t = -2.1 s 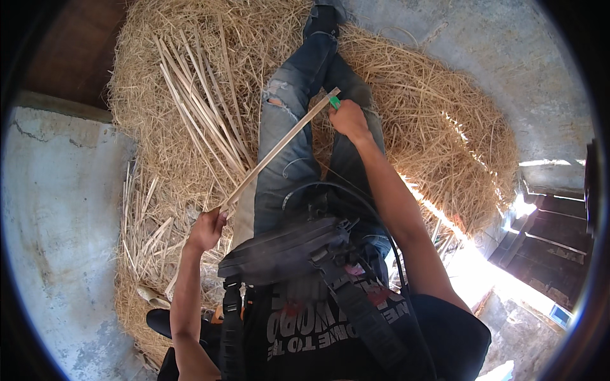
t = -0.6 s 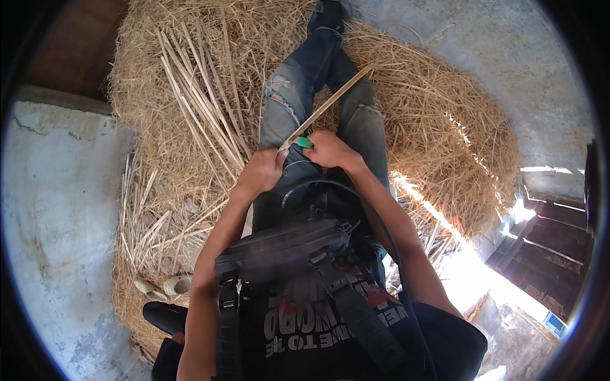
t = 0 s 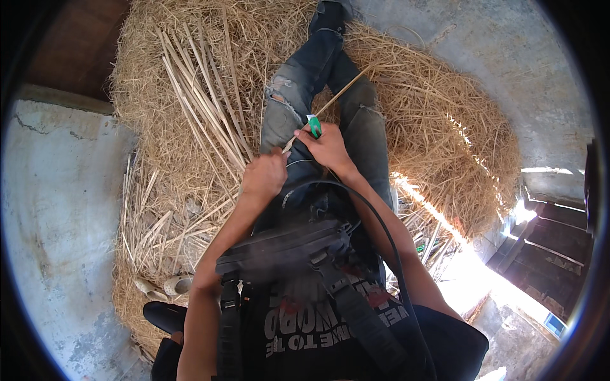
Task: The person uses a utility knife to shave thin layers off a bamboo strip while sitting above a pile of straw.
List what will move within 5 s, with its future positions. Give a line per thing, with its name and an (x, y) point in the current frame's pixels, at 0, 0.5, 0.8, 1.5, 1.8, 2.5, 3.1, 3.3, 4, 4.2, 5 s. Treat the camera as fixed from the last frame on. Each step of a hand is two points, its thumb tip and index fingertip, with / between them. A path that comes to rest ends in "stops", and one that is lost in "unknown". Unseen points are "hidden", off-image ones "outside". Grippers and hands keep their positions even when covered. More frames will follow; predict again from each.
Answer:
long bamboo strip: (291, 143) (287, 139) (285, 141) (288, 141) (291, 139) (301, 123) (298, 125) (298, 125) (299, 118) stops
green utility knife: (315, 129) (318, 129) (313, 126) (307, 133) (306, 133) (304, 141) (308, 125) (307, 126) (316, 121) (308, 122) (329, 114)
left hand: (286, 155)/(275, 159) (282, 151)/(276, 160) (272, 163)/(265, 164) (239, 206)/(238, 200) (245, 201)/(243, 196) (262, 187)/(260, 183) (261, 193)/(258, 188) (261, 193)/(258, 188) stops
right hand: (296, 134)/(300, 135) (297, 137)/(298, 139) (294, 131)/(306, 127) (303, 140)/(313, 140) (304, 141)/(313, 140) (300, 147)/(307, 146) (307, 132)/(313, 132) (306, 132)/(312, 131) (312, 127)/(317, 127) (306, 127)/(313, 128) (316, 121)/(319, 124)

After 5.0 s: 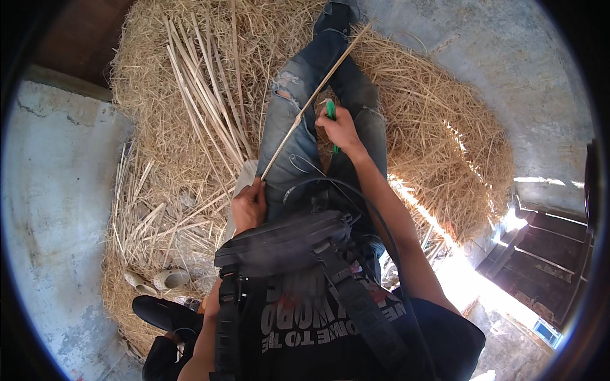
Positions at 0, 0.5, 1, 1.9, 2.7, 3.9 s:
green utility knife: (332, 113) (321, 117) (304, 131) (303, 132) (311, 126) (310, 121)
right hand: (318, 120)/(322, 122) (315, 123)/(322, 123) (303, 134)/(309, 135) (306, 134)/(310, 133) (309, 132)/(314, 132) (295, 128)/(303, 125)

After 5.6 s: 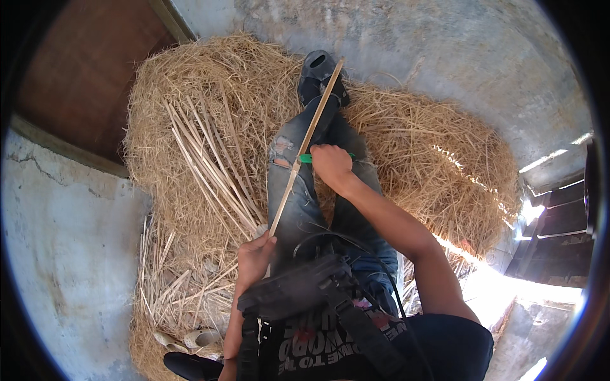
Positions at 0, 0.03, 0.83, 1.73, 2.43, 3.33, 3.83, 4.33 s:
long bamboo strip: (297, 167) (297, 166) (299, 193) (301, 160) (285, 179) (278, 176) (277, 175) (293, 179)
green utility knife: (307, 158) (307, 158) (366, 94) (329, 124) (305, 169) (289, 175) (290, 161) (326, 109)
left hand: (275, 240)/(275, 233) (274, 240)/(274, 232) (258, 265)/(261, 258) (276, 225)/(268, 204) (287, 203)/(280, 181) (283, 190)/(275, 173) (281, 187)/(271, 168) (293, 198)/(287, 176)
right hand: (318, 156)/(319, 157) (318, 154)/(319, 156) (375, 101)/(376, 99) (305, 132)/(313, 130) (294, 172)/(301, 173) (293, 168)/(295, 168) (291, 150)/(294, 151) (322, 109)/(329, 109)

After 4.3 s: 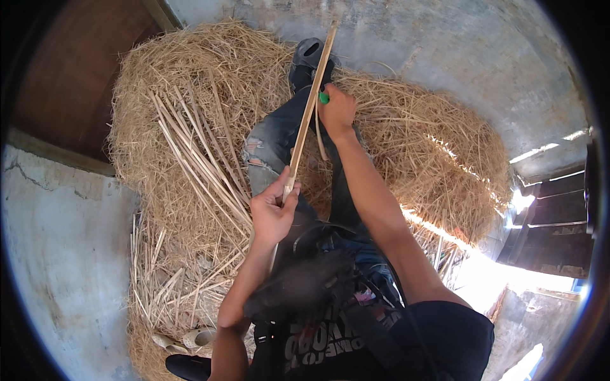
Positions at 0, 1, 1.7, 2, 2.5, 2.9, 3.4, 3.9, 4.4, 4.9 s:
long bamboo strip: (293, 171) (284, 159) (283, 161) (283, 164) (302, 208) (278, 170) (283, 159) (295, 193) (285, 170) (295, 159)
green utility knife: (324, 98) (359, 96) (296, 159) (299, 142) (395, 71) (342, 118) (294, 168) (334, 104) (340, 124) (304, 166)
left hand: (293, 191)/(286, 168) (288, 175)/(279, 153) (288, 172)/(278, 151) (288, 180)/(280, 158) (292, 228)/(292, 207) (280, 185)/(275, 168) (284, 177)/(280, 158) (293, 209)/(292, 190) (284, 187)/(284, 171) (295, 174)/(293, 158)
right hand: (319, 98)/(327, 98) (346, 101)/(353, 101) (302, 169)/(308, 163) (304, 148)/(310, 145) (385, 79)/(387, 86) (339, 127)/(346, 132) (304, 179)/(307, 175) (333, 116)/(338, 119) (344, 132)/(347, 134) (312, 177)/(316, 174)

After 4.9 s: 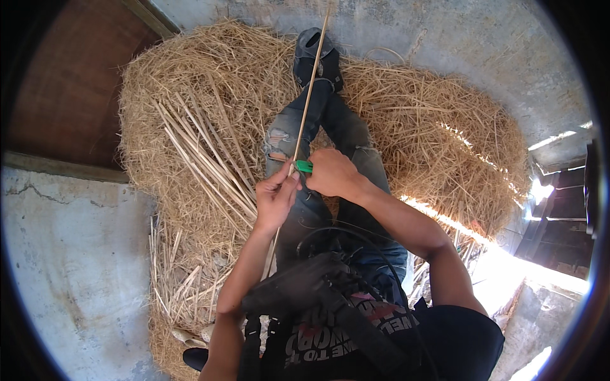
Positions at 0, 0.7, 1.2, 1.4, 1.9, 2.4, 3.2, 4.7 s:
long bamboo strip: (295, 160) (297, 203) (280, 171) (288, 158) (296, 201) (281, 176) (293, 210) (290, 164)
green utility knife: (305, 167) (364, 68) (331, 116) (302, 162) (351, 96) (343, 108) (377, 80) (308, 200)
left hand: (294, 176)/(293, 159) (291, 222)/(294, 206) (277, 188)/(279, 170) (286, 174)/(289, 156) (292, 218)/(295, 200) (282, 194)/(277, 176) (288, 230)/(289, 211) (289, 195)/(282, 175)
right hand: (313, 178)/(319, 174) (363, 79)/(371, 81) (333, 127)/(340, 129) (313, 170)/(317, 166) (353, 108)/(359, 107) (343, 119)/(349, 121) (374, 92)/(380, 97) (310, 201)/(290, 171)

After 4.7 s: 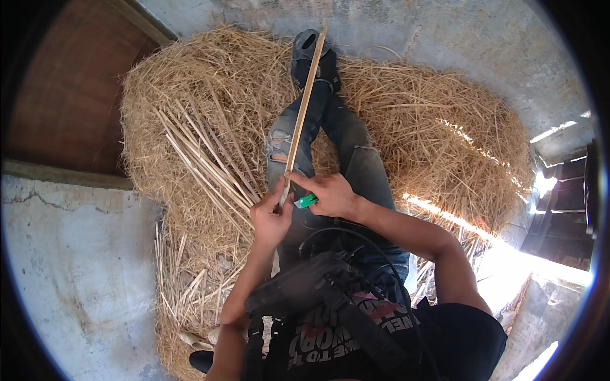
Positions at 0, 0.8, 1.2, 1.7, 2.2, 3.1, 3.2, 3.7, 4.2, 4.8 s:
long bamboo strip: (290, 166) (294, 200) (296, 197) (290, 205) (287, 205) (285, 210) (285, 211) (283, 213) (284, 220) (284, 221)
green utility knife: (308, 201) (358, 110) (348, 113) (314, 171) (311, 164) (321, 131) (322, 127) (331, 105) (365, 81) (310, 166)
left hand: (290, 196)/(281, 177) (289, 225)/(285, 207) (291, 222)/(286, 204) (283, 239)/(279, 222) (282, 241)/(278, 222) (280, 245)/(275, 226) (280, 246)/(276, 228) (278, 249)/(274, 234) (272, 257)/(269, 244) (275, 257)/(273, 242)
right hand: (310, 201)/(289, 172) (351, 109)/(343, 75) (346, 120)/(350, 117) (320, 179)/(324, 175) (320, 173)/(323, 168) (325, 140)/(329, 135) (325, 138)/(330, 134) (332, 115)/(340, 111) (363, 92)/(369, 91) (322, 175)/(324, 170)

